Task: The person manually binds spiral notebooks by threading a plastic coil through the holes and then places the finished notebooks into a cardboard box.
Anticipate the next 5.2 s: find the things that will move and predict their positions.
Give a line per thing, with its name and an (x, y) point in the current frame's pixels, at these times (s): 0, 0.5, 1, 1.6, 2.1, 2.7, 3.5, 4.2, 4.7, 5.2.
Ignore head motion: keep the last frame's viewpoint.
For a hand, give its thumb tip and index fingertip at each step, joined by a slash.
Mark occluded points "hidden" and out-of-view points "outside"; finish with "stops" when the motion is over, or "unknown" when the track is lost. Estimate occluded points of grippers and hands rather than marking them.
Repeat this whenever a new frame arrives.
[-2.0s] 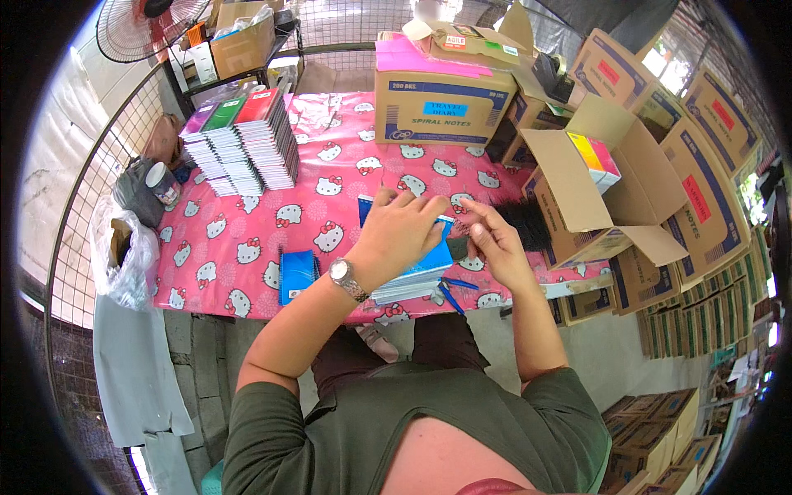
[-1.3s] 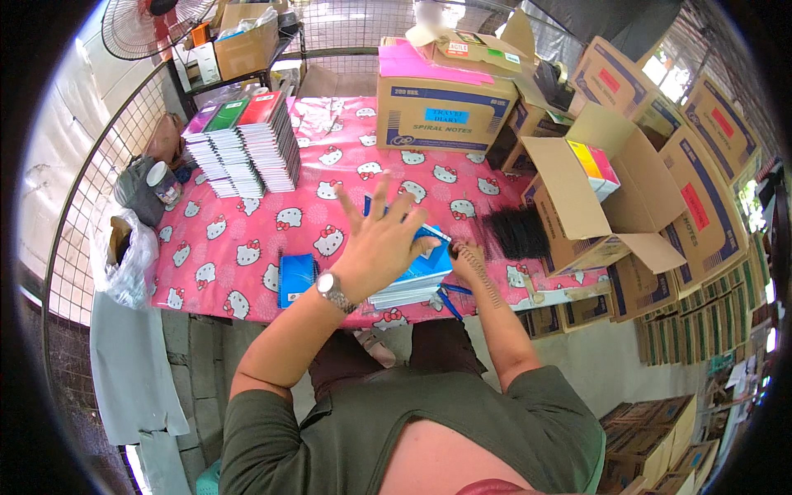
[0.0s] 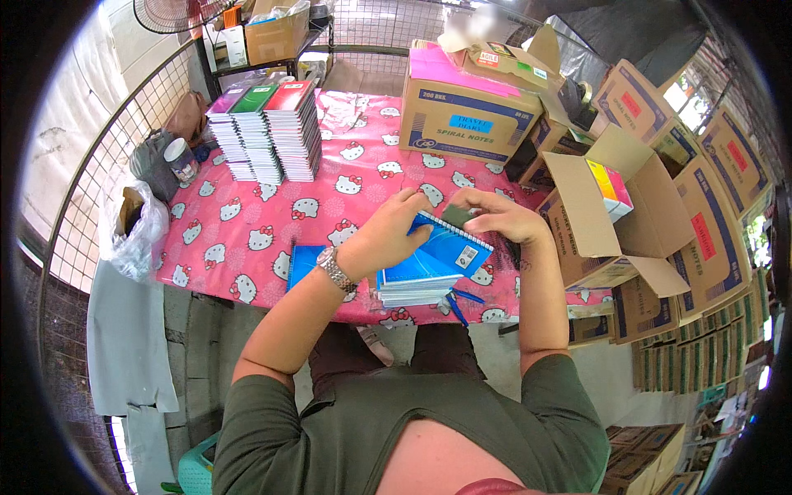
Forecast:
blue spiral notebook: (439, 251) (442, 246) (437, 225) (449, 231) (347, 208) (315, 269) (308, 269) stops
blue spiral notebook: (406, 271) (406, 271) (406, 271) (406, 271) (406, 271) (406, 271) (456, 251) (443, 249) (442, 247) (447, 256)
blue-handled pliers: (459, 302) (459, 302) (454, 297) (429, 247) (488, 254) (460, 299) stops
dark green rubber pad: (459, 217) (469, 202) (468, 252) (468, 252) (468, 252) (468, 252) (468, 252) (468, 252) (468, 252) (471, 242)
black spiral coil: (464, 234) (451, 226) (438, 204) (448, 210) (331, 193) hidden hidden hidden hidden hidden
black spiral coil: hidden hidden hidden hidden hidden hidden (491, 244) (494, 259) (494, 264) (489, 268)
left hand: (431, 231)/(429, 210) (426, 225)/(423, 207) (417, 216)/(414, 209) (412, 227)/(416, 212) (319, 225)/(311, 213) (328, 250)/(325, 239) (442, 239)/(442, 226) (454, 257)/(461, 239) (454, 261)/(458, 248) (448, 261)/(437, 240)
right hand: (494, 219)/(458, 201) (466, 207)/(441, 200) (450, 288)/(466, 268) (433, 271)/(447, 231) (472, 266)/(481, 240) (491, 248)/(499, 244) (478, 240)/(473, 223) (476, 261)/(478, 232) (464, 231)/(469, 230) (495, 248)/(463, 231)

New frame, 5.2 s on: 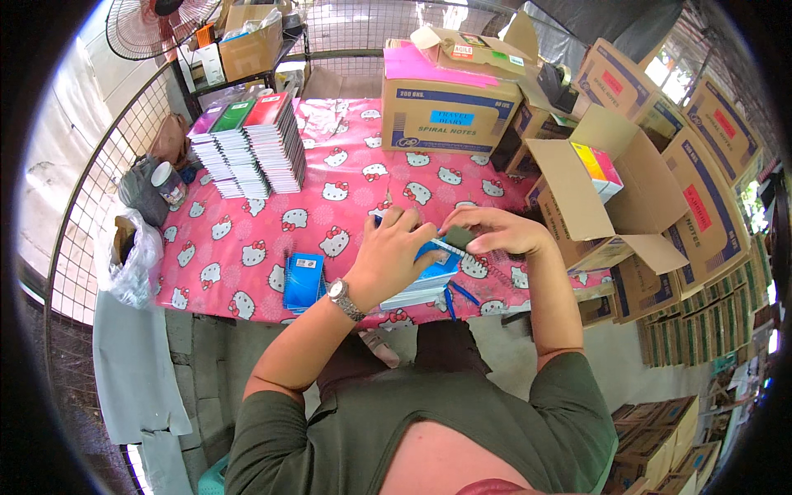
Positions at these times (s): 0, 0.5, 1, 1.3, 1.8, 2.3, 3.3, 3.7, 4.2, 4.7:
blue spiral notebook: (427, 257) (422, 254) (422, 257) (424, 260) (419, 264) (419, 257) (408, 216) (415, 226) (413, 216) (413, 225)
blue-handled pliers: (455, 295) (455, 295) (455, 295) (455, 295) (455, 295) (455, 295) (489, 243) (402, 247) (397, 253) (381, 259)
dark green rubber pad: (459, 238) (478, 216) (482, 211) (464, 225) (429, 228) (430, 216) (462, 251) stops
black spiral coil: (480, 262) (459, 241) (457, 242) (457, 244) (455, 255) (445, 248) (416, 196) (414, 203) (412, 196) (410, 208)
left hand: (438, 259)/(426, 239) (413, 239)/(410, 221) (407, 246)/(400, 227) (409, 253)/(399, 236) (410, 253)/(400, 235) (408, 249)/(394, 231) (394, 217)/(383, 214) (391, 218)/(380, 209) (388, 221)/(378, 223) (383, 237)/(382, 220)
right hand: (484, 242)/(451, 228) (500, 220)/(457, 213) (516, 201)/(462, 204) (490, 231)/(445, 231) (456, 231)/(422, 228) (444, 218)/(409, 224) (476, 255)/(490, 233) (413, 264)/(419, 224) (410, 267)/(414, 227) (407, 274)/(405, 239)

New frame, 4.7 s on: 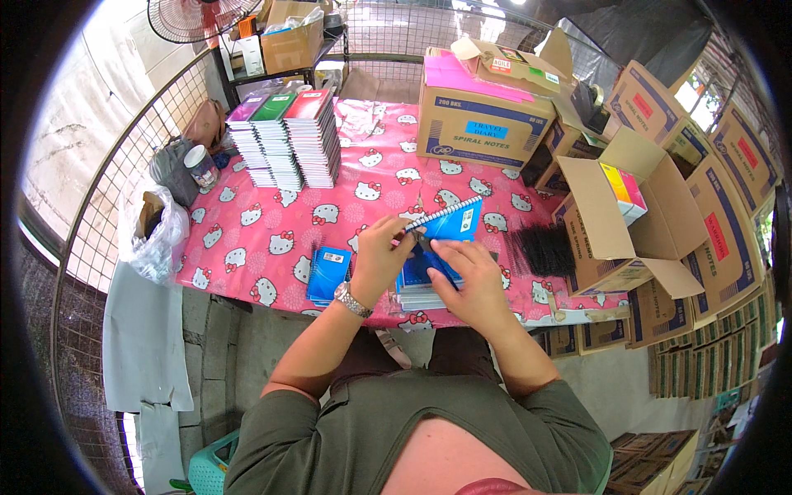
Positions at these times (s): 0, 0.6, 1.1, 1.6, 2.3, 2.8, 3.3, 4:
blue spiral notebook: (447, 228) (331, 282) (336, 269) stops
blue spiral notebook: (418, 272) (418, 272) (446, 255) (455, 261) (456, 256) (454, 256) (445, 258) (460, 256)
blue-handled pliers: (424, 251) (472, 297) (481, 303) stops
dark green rubber pad: (494, 257) (494, 257) (494, 257) (494, 257) (494, 257) (494, 257) (501, 249) (512, 237)
black spiral coil: hidden hidden hidden (516, 246) (507, 252) (510, 256) (505, 277) (501, 264)
left hand: (414, 238)/(415, 222) (342, 239)/(341, 233) (452, 283)/(455, 267) (451, 255)/(455, 241) (472, 241)/(465, 228) (469, 251)/(482, 232) (467, 259)/(472, 244) (468, 261)/(459, 238)
right hand: (435, 275)/(436, 242) (473, 302)/(478, 285) (513, 254)/(516, 252) (502, 242)/(497, 225) (496, 247)/(494, 240) (495, 257)/(501, 233) (502, 222)/(496, 213) (512, 253)/(485, 236)

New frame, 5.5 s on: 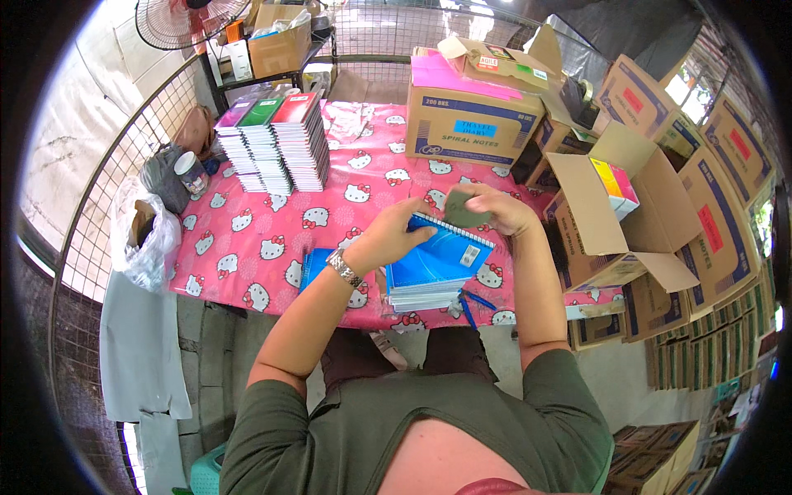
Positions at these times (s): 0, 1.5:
black spiral coil: (454, 230) (432, 229)
right hand: (464, 216)/(447, 209) (443, 257)/(437, 230)

